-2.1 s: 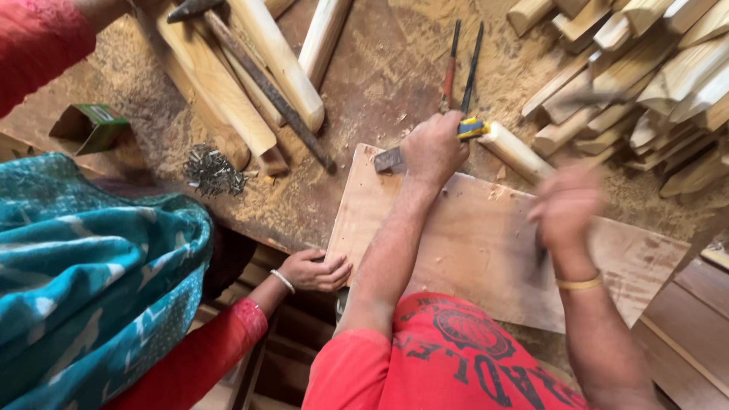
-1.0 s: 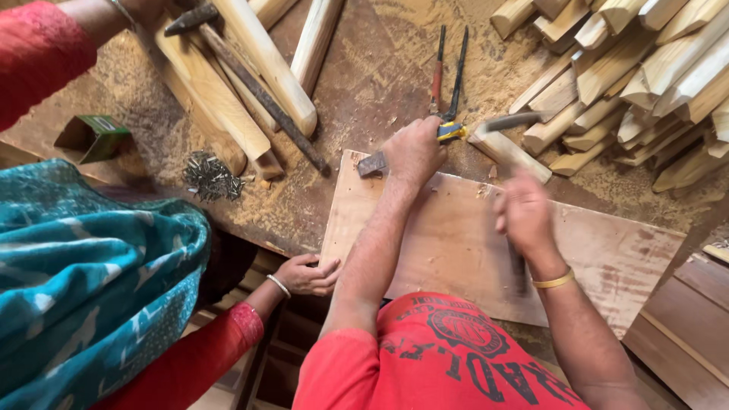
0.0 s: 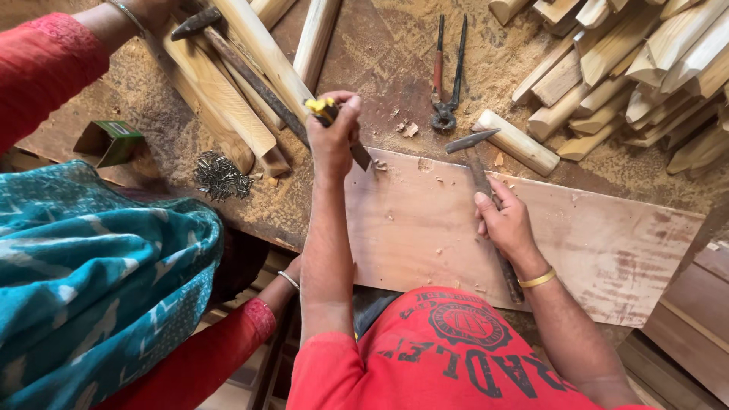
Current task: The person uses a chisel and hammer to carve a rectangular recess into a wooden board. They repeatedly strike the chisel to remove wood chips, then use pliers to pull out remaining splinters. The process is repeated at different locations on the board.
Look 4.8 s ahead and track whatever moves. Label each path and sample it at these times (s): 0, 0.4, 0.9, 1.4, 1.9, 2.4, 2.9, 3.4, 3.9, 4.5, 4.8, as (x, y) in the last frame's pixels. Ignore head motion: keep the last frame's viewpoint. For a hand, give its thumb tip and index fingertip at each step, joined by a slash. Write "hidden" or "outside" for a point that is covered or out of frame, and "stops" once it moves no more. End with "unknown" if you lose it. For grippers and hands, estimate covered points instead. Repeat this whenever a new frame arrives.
chisel with yellow and blue handle: (343, 132) (392, 88) (420, 75) (421, 100) outside stops
small wooden-handled hammer: (492, 211) (469, 209) (456, 231) stops
pincer pliers with one red handle: (448, 77) (448, 77) (448, 77) (448, 77) (445, 74) (471, 120) (410, 129) (393, 146) (393, 140) (365, 146) (354, 155)
left hand: (359, 101)/(356, 97) (419, 101)/(416, 57) (345, 172)/(334, 161) (372, 172)/(367, 164) (358, 172)/(346, 157) (360, 169)/(350, 154) (363, 169)/(351, 151) (363, 169)/(350, 151) (373, 170)/(349, 148) (377, 166)/(351, 141) (378, 165)/(354, 136)
right hand: (476, 201)/(479, 181) (462, 206)/(467, 193) (434, 99)/(463, 68) (418, 92)/(434, 75) (437, 83)/(480, 49) (463, 101)/(452, 88) (435, 112)/(429, 88) (423, 143)/(412, 98) (420, 141)/(410, 96) (383, 145)/(388, 97) (377, 151)/(379, 100)

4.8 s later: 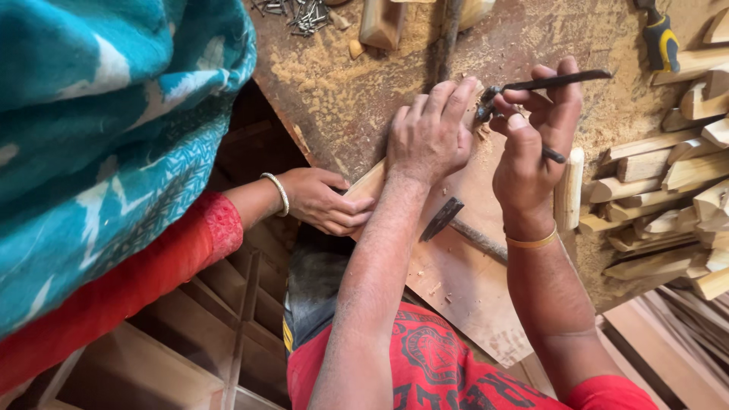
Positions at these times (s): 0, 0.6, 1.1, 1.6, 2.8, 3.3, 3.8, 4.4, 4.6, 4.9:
pincer pliers with one red handle: (532, 107) (537, 110) (542, 113) (549, 112) (536, 110) (540, 114) (543, 110) (561, 100) (577, 79) (558, 106)
right hand: (518, 117)/(566, 64) (530, 117)/(552, 75) (542, 113)/(554, 87) (566, 97)/(576, 81) (528, 118)/(569, 72) (534, 115)/(552, 85) (532, 116)/(546, 88) (575, 90)/(592, 72) (585, 91)/(592, 65) (574, 103)/(576, 83)

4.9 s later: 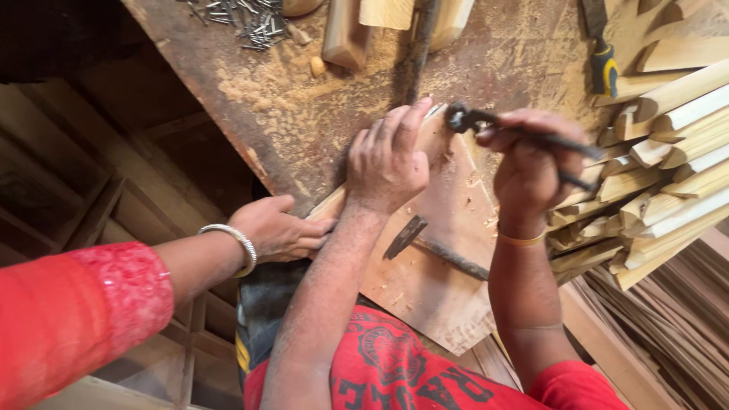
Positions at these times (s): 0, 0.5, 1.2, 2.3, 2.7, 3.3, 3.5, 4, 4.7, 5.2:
chisel with yellow and blue handle: (601, 48) (601, 48) (601, 48) (601, 48) (601, 48) (601, 48) (601, 48) (601, 48) (577, 45) (464, 41)
pincer pliers with one red handle: (518, 137) (500, 159) (527, 131) (518, 124) (513, 128) (568, 88) stops
left hand: (404, 144)/(419, 98) (401, 140)/(418, 95) (395, 132)/(412, 89) (423, 150)/(428, 118) (421, 153)/(421, 115) (391, 144)/(403, 107) (398, 136)/(414, 111) (494, 159)/(516, 143) (592, 64)/(617, 55) (513, 11)/outside
right hand: (533, 134)/(537, 116) (498, 174)/(511, 136) (535, 145)/(544, 104) (521, 122)/(523, 100) (534, 115)/(540, 102) (526, 183)/(554, 167) (480, 235)/(498, 219) (411, 260)/(440, 249) (414, 266)/(439, 256) (411, 266)/(439, 254)

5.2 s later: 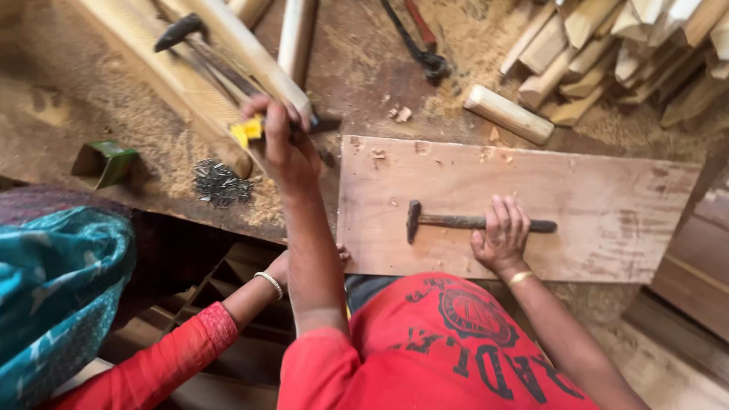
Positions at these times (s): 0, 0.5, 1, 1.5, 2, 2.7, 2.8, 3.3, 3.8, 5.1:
chisel with yellow and blue handle: (285, 125) (303, 144) (306, 130) (304, 142) (311, 139) (298, 143) (305, 139) (312, 133) (301, 130) (315, 177)
small wooden-handled hammer: (476, 222) (480, 230) (474, 215) (471, 215) (431, 182) (318, 173) (322, 168) (282, 183) (331, 164) (407, 158)
left hand: (278, 102)/(265, 97) (284, 119)/(290, 124) (309, 120)/(286, 104) (295, 120)/(298, 122) (312, 110)/(315, 114) (310, 109)/(302, 110) (311, 111)/(300, 108) (318, 105)/(311, 103) (306, 100)/(306, 100) (299, 135)/(304, 144)
right hand: (473, 228)/(486, 202) (485, 235)/(490, 222) (484, 238)/(489, 228) (477, 236)/(482, 225) (442, 194)/(440, 173) (345, 153)/(291, 129) (345, 152)/(285, 129) (332, 155)/(270, 128) (329, 150)/(279, 118) (420, 160)/(410, 114)

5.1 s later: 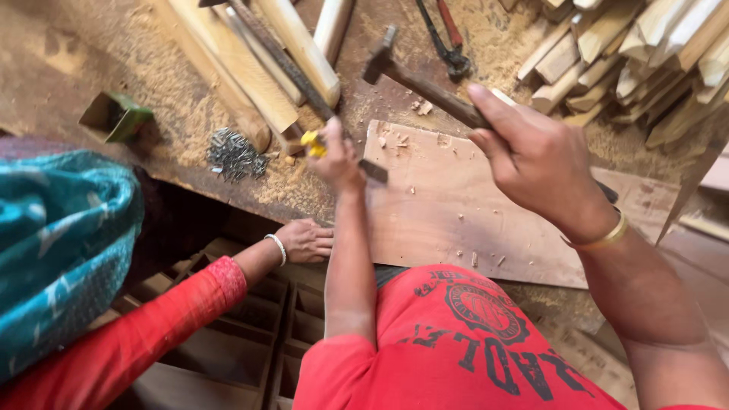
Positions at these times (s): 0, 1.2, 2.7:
chisel with yellow and blue handle: (343, 158) (457, 156) (442, 137)
small wooden-handled hammer: (478, 120) (560, 178) (526, 196)
left hand: (330, 118)/(333, 127) (506, 172)/(505, 142) (468, 122)/(472, 107)
right hand: (469, 136)/(469, 90) (556, 195)/(564, 170) (537, 207)/(539, 209)

